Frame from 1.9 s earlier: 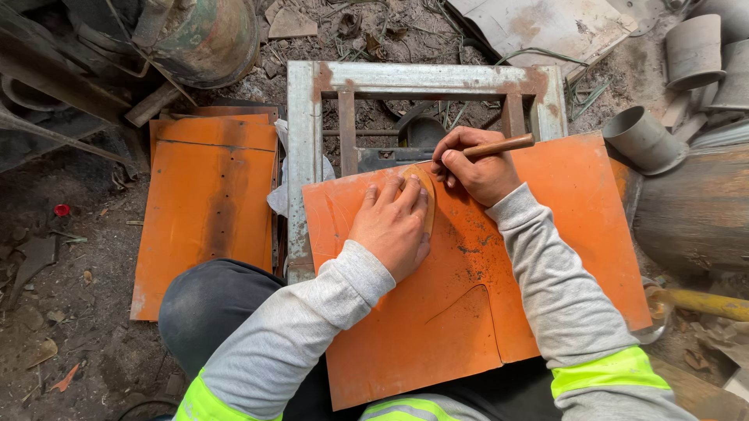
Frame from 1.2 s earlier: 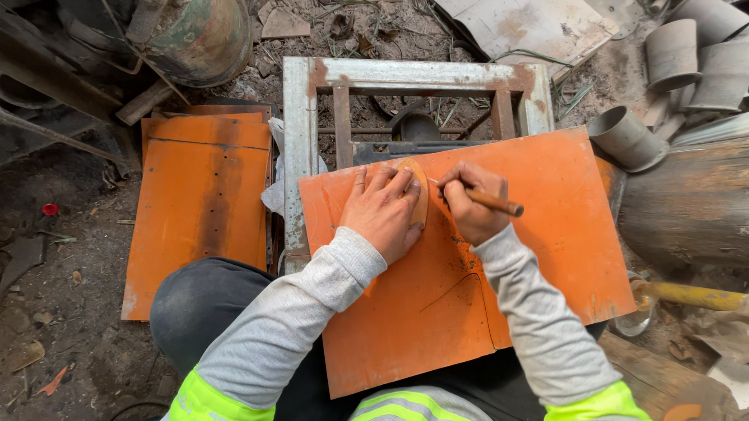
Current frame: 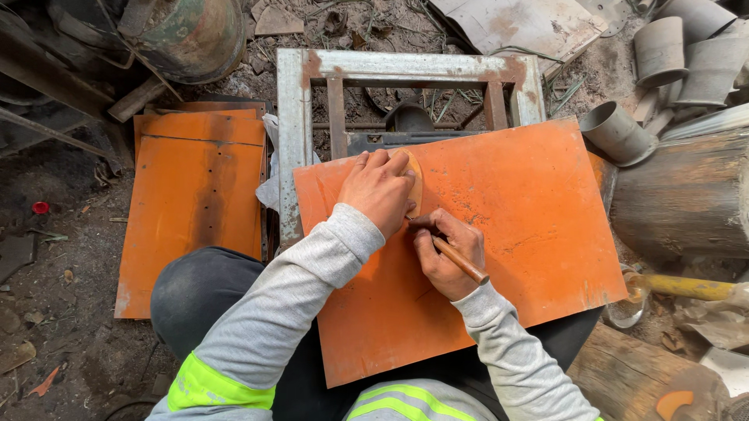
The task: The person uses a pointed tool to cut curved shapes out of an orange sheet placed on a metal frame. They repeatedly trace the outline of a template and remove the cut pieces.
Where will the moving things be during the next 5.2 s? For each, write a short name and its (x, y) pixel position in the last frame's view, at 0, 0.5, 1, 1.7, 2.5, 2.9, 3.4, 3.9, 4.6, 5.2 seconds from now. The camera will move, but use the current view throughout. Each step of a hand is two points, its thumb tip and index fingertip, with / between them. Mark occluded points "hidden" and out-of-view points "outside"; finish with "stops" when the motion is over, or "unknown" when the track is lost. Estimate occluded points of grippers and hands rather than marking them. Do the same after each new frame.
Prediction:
wooden-handled scribe tool: (452, 254) (485, 245) (428, 103) (414, 98) (439, 147) (429, 145) (413, 130) (496, 188) (488, 225) (474, 224)
curved tan template: (413, 180) (413, 181) (396, 165) (396, 163) (404, 170) (402, 168) (400, 171) (404, 177) (388, 181) (424, 196)
scratched orange sheet with a slit: (459, 248) (458, 248) (452, 252) (452, 242) (458, 242) (456, 243) (453, 242) (455, 243) (451, 261) (448, 257)
left hand: (408, 207)/(404, 181) (400, 204)/(404, 175) (413, 210)/(401, 188) (415, 206)/(403, 183) (410, 213)/(387, 145) (407, 213)/(383, 146) (410, 216)/(380, 146) (408, 214)/(407, 161) (368, 219)/(374, 197) (423, 159)/(438, 160)
right hand: (422, 227)/(416, 225) (455, 227)/(447, 229) (401, 122)/(401, 129) (390, 126)/(395, 134) (417, 169)/(419, 175) (408, 171)/(412, 177) (400, 157)/(403, 154) (466, 171)/(456, 169) (471, 195)/(458, 196) (458, 199)/(457, 195)

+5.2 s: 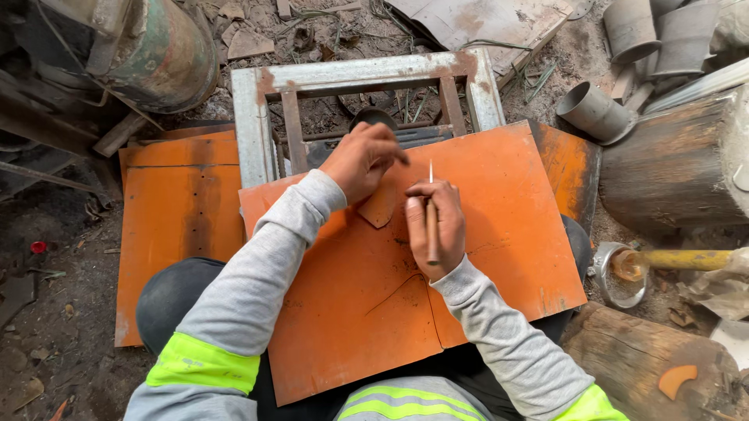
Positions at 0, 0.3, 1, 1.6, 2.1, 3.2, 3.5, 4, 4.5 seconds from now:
wooden-handled scribe tool: (432, 222) (406, 227) (401, 230) (399, 229) (400, 228) (400, 229) (401, 228) (419, 229) (443, 167)
left hand: (380, 162)/(396, 162) (352, 147)/(370, 140) (368, 164)/(374, 155) (366, 164)/(373, 156) (366, 164)/(374, 157) (366, 164)/(374, 157) (366, 164)/(374, 157) (378, 216)/(377, 179) (386, 225)/(378, 182)
right hand: (413, 199)/(413, 195) (380, 223)/(394, 187) (386, 223)/(385, 195) (385, 223)/(384, 197) (384, 223)/(385, 196) (384, 224)/(384, 196) (384, 222)/(385, 196) (400, 210)/(400, 183) (415, 158)/(406, 162)

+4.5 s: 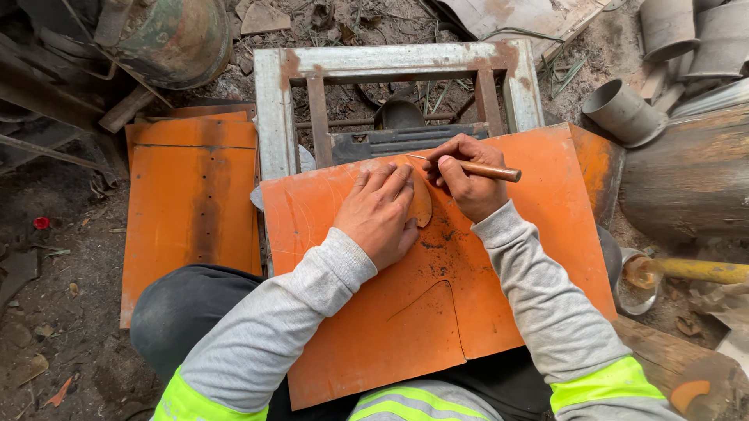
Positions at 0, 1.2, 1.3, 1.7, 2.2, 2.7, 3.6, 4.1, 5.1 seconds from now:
wooden-handled scribe tool: (474, 167) (479, 224) (473, 238) (467, 272) (461, 254) (478, 259) (417, 99) (398, 94) (518, 86)
curved tan template: (419, 196) (416, 193) (417, 193) (416, 192) (419, 196) (418, 194) (402, 164) (400, 163) (412, 183)
left hand: (411, 225)/(405, 180) (412, 224)/(402, 182) (411, 222)/(403, 181) (410, 222)/(403, 181) (404, 207)/(412, 194) (396, 212)/(412, 191) (425, 215)/(415, 194) (425, 213)/(416, 191) (412, 217)/(412, 191)
right hand: (445, 156)/(434, 160) (456, 203)/(445, 206) (453, 214)/(444, 215) (442, 250)/(430, 249) (435, 237)/(426, 235) (454, 243)/(446, 241) (390, 117)/(399, 133) (376, 120)/(391, 129) (479, 95)/(479, 116)

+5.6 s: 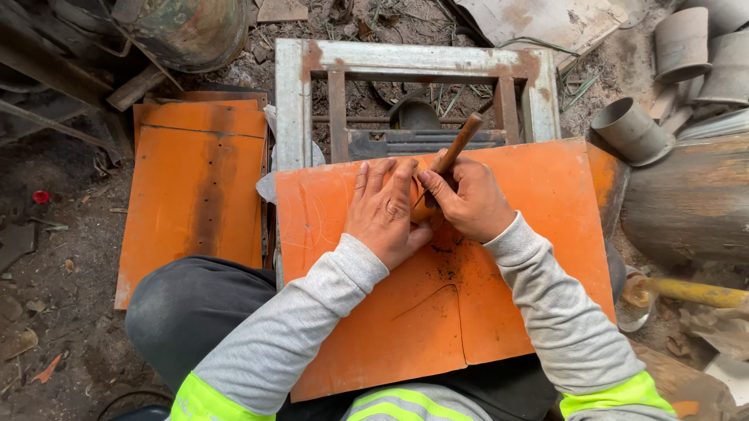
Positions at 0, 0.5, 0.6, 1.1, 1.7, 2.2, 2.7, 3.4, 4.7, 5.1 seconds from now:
wooden-handled scribe tool: (452, 156) (439, 152) (439, 151) (435, 153) (435, 174) (549, 222) (553, 241) (544, 243) (494, 237) (483, 227)
curved tan template: (423, 193) (418, 192) (418, 191) (418, 191) (418, 194) (424, 191) (424, 189) (327, 184) (468, 181) (458, 178)
left hand: (424, 225)/(410, 160) (427, 224)/(404, 159) (426, 225)/(405, 160) (428, 225)/(403, 159) (426, 225)/(399, 156) (410, 237)/(425, 206) (421, 226)/(411, 212) (321, 221)/(318, 200) (426, 155)/(449, 147) (416, 160)/(443, 144)
right hand: (423, 173)/(428, 183) (414, 175)/(417, 179) (415, 173)/(418, 178) (415, 176)/(419, 181) (411, 174)/(411, 167) (531, 194)/(519, 188) (534, 214)/(520, 209) (528, 216)/(514, 213) (472, 228)/(488, 202) (466, 219)/(473, 199)

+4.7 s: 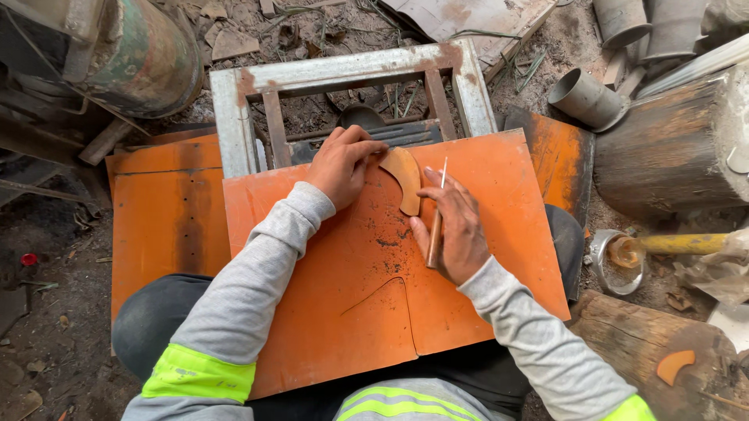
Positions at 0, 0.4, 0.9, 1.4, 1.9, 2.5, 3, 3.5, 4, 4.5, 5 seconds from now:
wooden-handled scribe tool: (437, 225) (425, 217) (417, 220) (416, 221) (415, 223) (415, 222) (415, 222) (414, 223) (438, 211) (447, 137) (446, 136)
curved tan template: (405, 175) (396, 174) stops
left hand: (364, 158)/(384, 147) (355, 164)/(377, 145) (358, 161)/(379, 148) (363, 161)/(378, 150) (364, 160)/(376, 150) (365, 166)/(378, 150) (364, 162)/(378, 150) (367, 170)/(381, 149) (390, 215)/(382, 188) (391, 225)/(384, 176) (391, 225)/(386, 176)
right hand: (416, 220)/(424, 193) (408, 212)/(410, 192) (399, 218)/(403, 192) (395, 221)/(398, 195) (396, 223)/(399, 195) (395, 222)/(398, 196) (395, 225)/(397, 197) (397, 223)/(398, 198) (416, 197)/(410, 173) (412, 137)/(407, 142) (410, 138)/(402, 144)

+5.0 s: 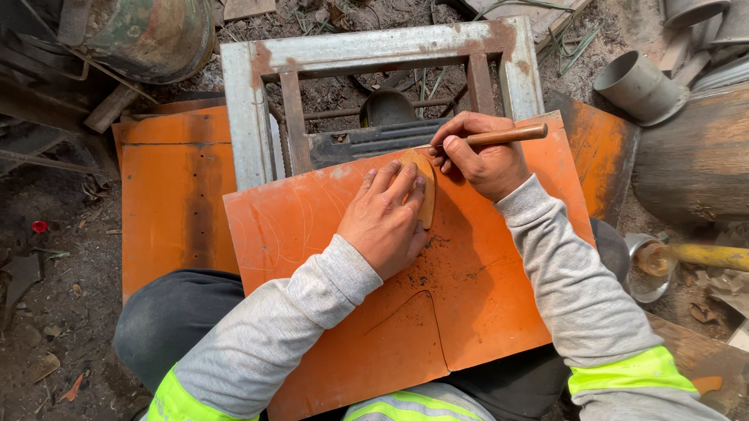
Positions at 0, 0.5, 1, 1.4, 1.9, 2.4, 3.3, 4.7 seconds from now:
wooden-handled scribe tool: (489, 138) (479, 138) (490, 182) (492, 257) (475, 266) (468, 274) (512, 187) (532, 94)
curved tan template: (424, 182) (423, 185) (423, 186) (420, 189) (423, 187) (423, 188) (410, 173) (413, 178)
left hand: (420, 233)/(417, 179) (419, 234)/(417, 182) (416, 230)/(414, 184) (414, 226)/(412, 188) (411, 210)/(417, 200) (410, 216)/(420, 196) (421, 220)/(415, 191) (417, 222)/(420, 192)
right hand: (447, 138)/(438, 144) (442, 138)/(433, 151) (459, 165)/(445, 173) (457, 241)/(450, 245) (444, 243)/(443, 242) (438, 244)/(429, 238) (470, 185)/(464, 182) (482, 122)/(480, 128)

